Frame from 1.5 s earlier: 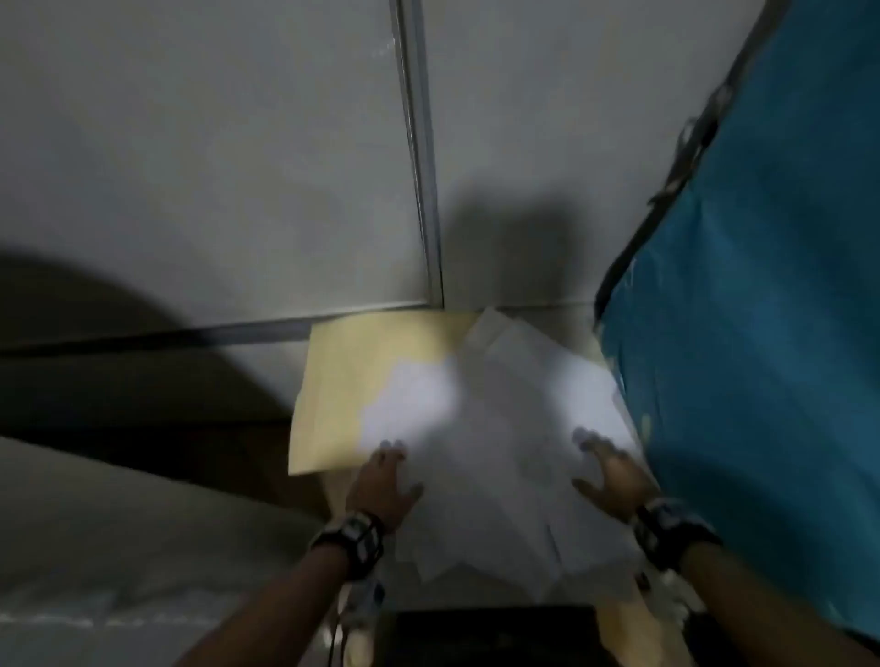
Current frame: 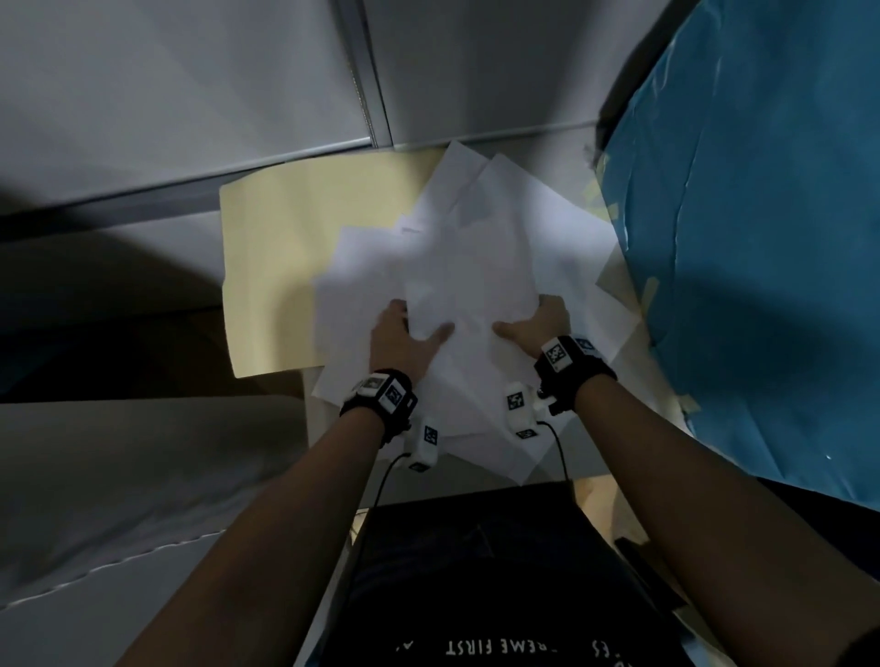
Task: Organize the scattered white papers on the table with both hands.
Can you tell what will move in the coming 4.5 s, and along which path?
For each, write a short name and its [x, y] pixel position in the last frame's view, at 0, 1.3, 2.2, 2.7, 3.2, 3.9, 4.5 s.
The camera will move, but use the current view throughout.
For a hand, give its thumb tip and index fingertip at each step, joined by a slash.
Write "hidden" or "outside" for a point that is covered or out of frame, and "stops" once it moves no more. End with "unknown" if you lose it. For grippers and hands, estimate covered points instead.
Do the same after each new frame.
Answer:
stack of white papers: [472, 323] [468, 318] [450, 308] [448, 221] [428, 296] [454, 325] [466, 311]
left hand: [453, 325]/[410, 305] [402, 307]/[400, 296] [430, 322]/[412, 308] [427, 279]/[401, 263] [384, 301]/[364, 295] [421, 345]/[395, 342] [419, 338]/[407, 333]
right hand: [493, 325]/[515, 316] [510, 312]/[528, 304] [482, 320]/[498, 301] [476, 263]/[494, 250] [548, 327]/[622, 314] [545, 336]/[579, 350] [586, 292]/[588, 311]

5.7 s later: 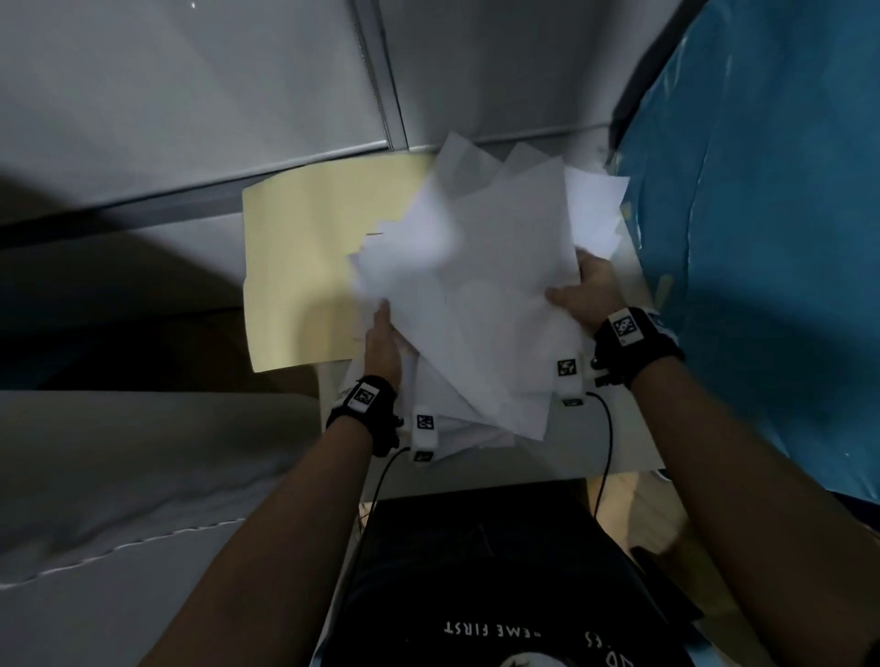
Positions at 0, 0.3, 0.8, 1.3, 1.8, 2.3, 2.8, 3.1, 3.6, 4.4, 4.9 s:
stack of white papers: [478, 296] [487, 290] [487, 304] [476, 304] [467, 204] [504, 188] [510, 284] [510, 288] [512, 285] [509, 297] [445, 231]
left hand: [396, 296]/[416, 309] [412, 319]/[413, 317] [418, 317]/[387, 312] [435, 326]/[425, 317] [449, 262]/[423, 247] [447, 262]/[440, 265] [454, 332]/[389, 298] [455, 316]/[432, 307] [468, 299]/[417, 252] [449, 317]/[422, 298] [347, 225]/[349, 211]
right hand: [550, 297]/[548, 262] [568, 279]/[569, 253] [561, 310]/[553, 290] [516, 281]/[544, 259] [503, 238]/[521, 218] [531, 222]/[542, 218] [591, 301]/[615, 291] [580, 300]/[598, 293] [580, 293]/[603, 277] [588, 310]/[612, 298] [578, 291]/[604, 277]

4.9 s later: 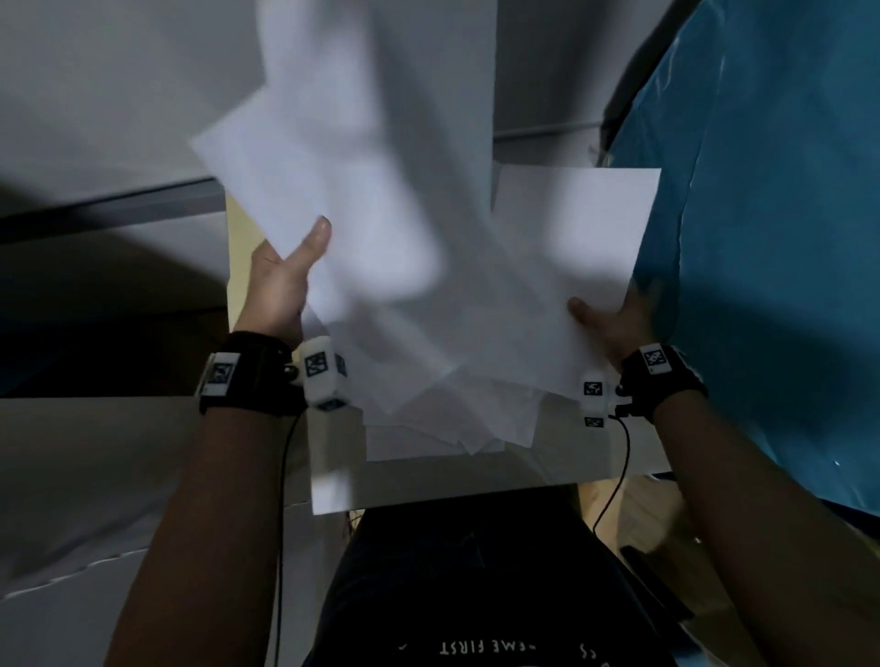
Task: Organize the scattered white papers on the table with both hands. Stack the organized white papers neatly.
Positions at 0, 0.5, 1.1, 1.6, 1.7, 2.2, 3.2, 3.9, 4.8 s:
stack of white papers: [433, 234] [469, 330] [456, 330] [454, 331] [461, 323] [482, 281] [470, 324] [464, 332] [478, 243]
left hand: [331, 228]/[333, 214] [443, 327]/[419, 312] [410, 345]/[381, 326] [415, 343]/[389, 322] [411, 342]/[383, 322] [423, 333]/[369, 301] [403, 319]/[394, 319] [431, 323]/[409, 310] [453, 266]/[422, 252]
right hand: [568, 295]/[595, 280] [529, 282]/[519, 294] [513, 290]/[565, 276] [522, 296]/[529, 290] [559, 269]/[561, 271] [617, 199]/[628, 211] [535, 273]/[546, 263] [485, 284]/[519, 264] [501, 276]/[540, 227]

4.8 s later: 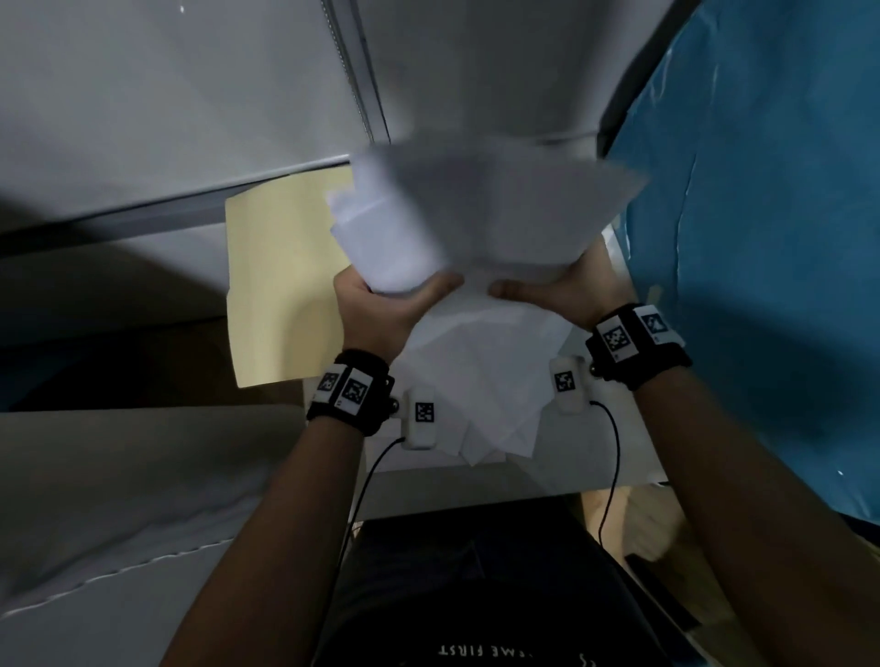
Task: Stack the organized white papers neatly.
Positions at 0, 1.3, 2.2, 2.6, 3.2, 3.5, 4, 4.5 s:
stack of white papers: [474, 254] [448, 354] [449, 356] [463, 329] [473, 330] [471, 336] [460, 355] [462, 350]
left hand: [450, 278]/[419, 264] [425, 375]/[400, 349] [420, 359]/[395, 338] [367, 319]/[398, 330] [387, 344]/[381, 335] [397, 336]/[383, 338] [412, 357]/[390, 344] [412, 358]/[390, 345]
right hand: [498, 287]/[537, 238] [512, 270]/[543, 232] [646, 125]/[637, 111] [522, 321]/[530, 311] [556, 318]/[557, 322] [558, 298]/[569, 299] [522, 283]/[561, 237] [524, 272]/[539, 241]

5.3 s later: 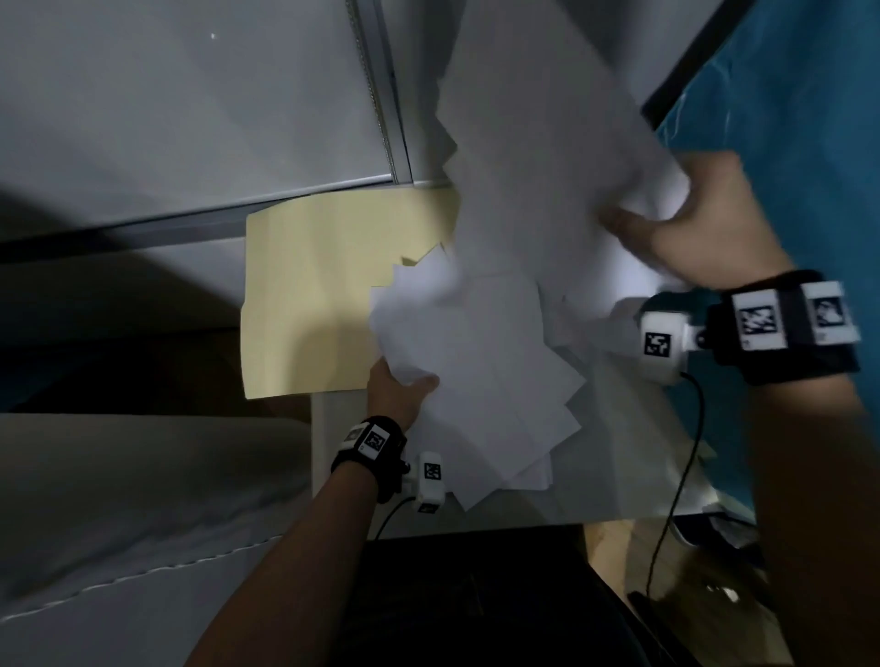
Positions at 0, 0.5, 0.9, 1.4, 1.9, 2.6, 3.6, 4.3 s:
stack of white papers: [470, 371] [466, 374] [473, 358] [473, 341] [470, 349] [458, 366] [439, 362] [436, 386]
left hand: [437, 376]/[414, 360] [431, 375]/[408, 357] [416, 368]/[401, 356] [406, 362]/[398, 362] [392, 375]/[389, 372] [392, 375]/[399, 370] [412, 357]/[390, 353] [413, 390]/[396, 379]
right hand: [607, 209]/[617, 191] [669, 126]/[681, 120] [516, 350]/[530, 332] [523, 310]/[507, 298] [527, 360]/[538, 326] [502, 274]/[499, 269] [486, 355]/[509, 362] [474, 369]/[496, 348]

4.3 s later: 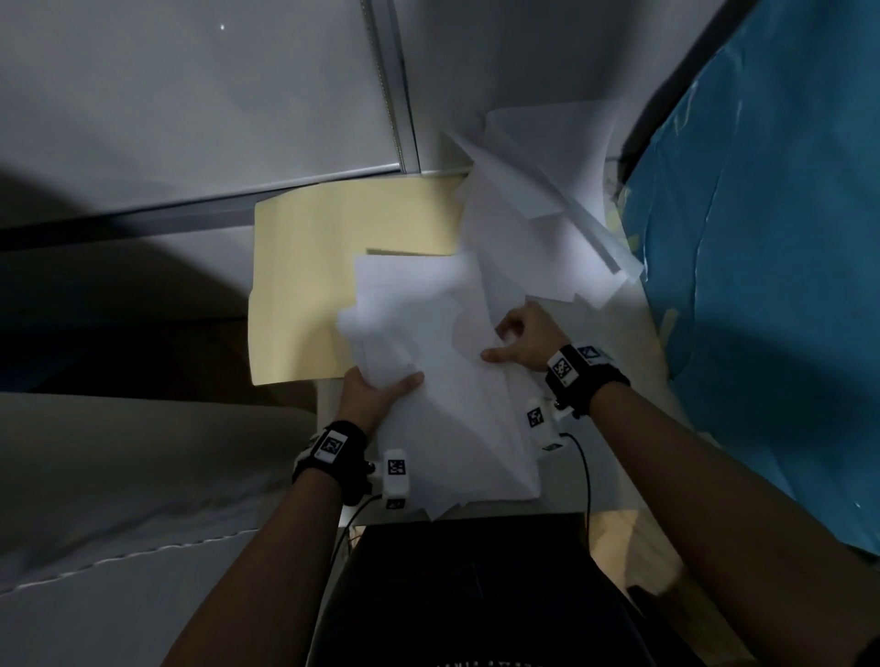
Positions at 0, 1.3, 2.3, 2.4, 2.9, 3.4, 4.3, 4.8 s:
stack of white papers: [440, 374] [462, 264] [441, 342] [441, 346] [439, 361] [446, 376] [457, 340] [459, 355]
left hand: [418, 378]/[401, 367] [432, 297]/[393, 275] [418, 360]/[404, 355] [415, 365]/[398, 360] [426, 376]/[357, 312] [405, 384]/[383, 367] [404, 371]/[351, 336] [404, 369]/[381, 350]
right hand: [479, 358]/[500, 338] [484, 292]/[514, 248] [570, 283]/[614, 271] [593, 274]/[615, 269] [627, 173]/[642, 157] [598, 180]/[607, 186] [549, 312]/[558, 307] [559, 256]/[638, 237]

